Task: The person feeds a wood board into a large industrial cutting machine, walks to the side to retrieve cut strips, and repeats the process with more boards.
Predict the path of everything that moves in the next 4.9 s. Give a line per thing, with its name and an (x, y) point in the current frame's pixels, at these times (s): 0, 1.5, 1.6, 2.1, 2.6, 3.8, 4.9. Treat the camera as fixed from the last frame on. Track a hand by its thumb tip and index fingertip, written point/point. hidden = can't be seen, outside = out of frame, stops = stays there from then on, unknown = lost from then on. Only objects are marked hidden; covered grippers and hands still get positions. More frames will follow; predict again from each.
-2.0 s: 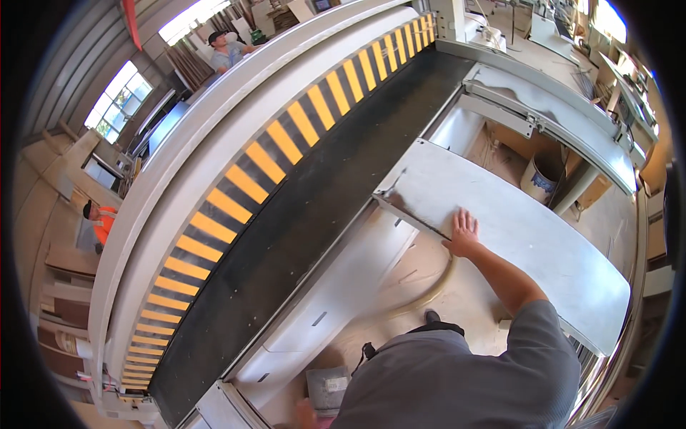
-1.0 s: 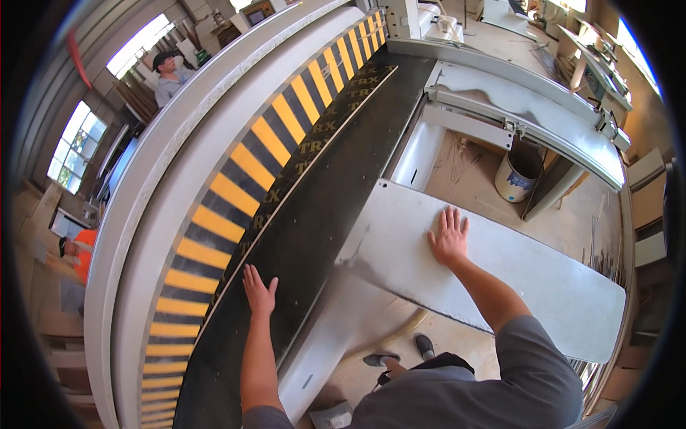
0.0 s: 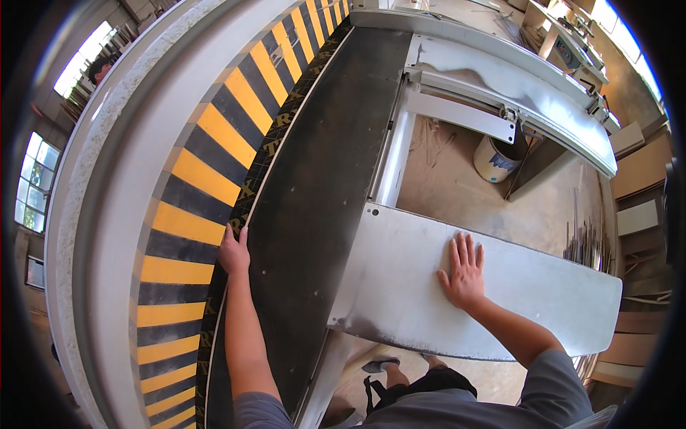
black film-faced plywood board: (244, 198) (234, 212) (219, 227) (226, 229) stops
left hand: (242, 228)/(225, 225) (239, 219)/(223, 218) (253, 235)/(234, 225) (312, 390)/(293, 380) (322, 395)/(293, 389) (322, 404)/(291, 394) (324, 413)/(287, 406)
right hand: (441, 272)/(455, 240) (439, 269)/(453, 237) (436, 267)/(450, 236) (430, 264)/(444, 234) (431, 243)/(445, 215) (431, 261)/(447, 231) (446, 261)/(462, 227)

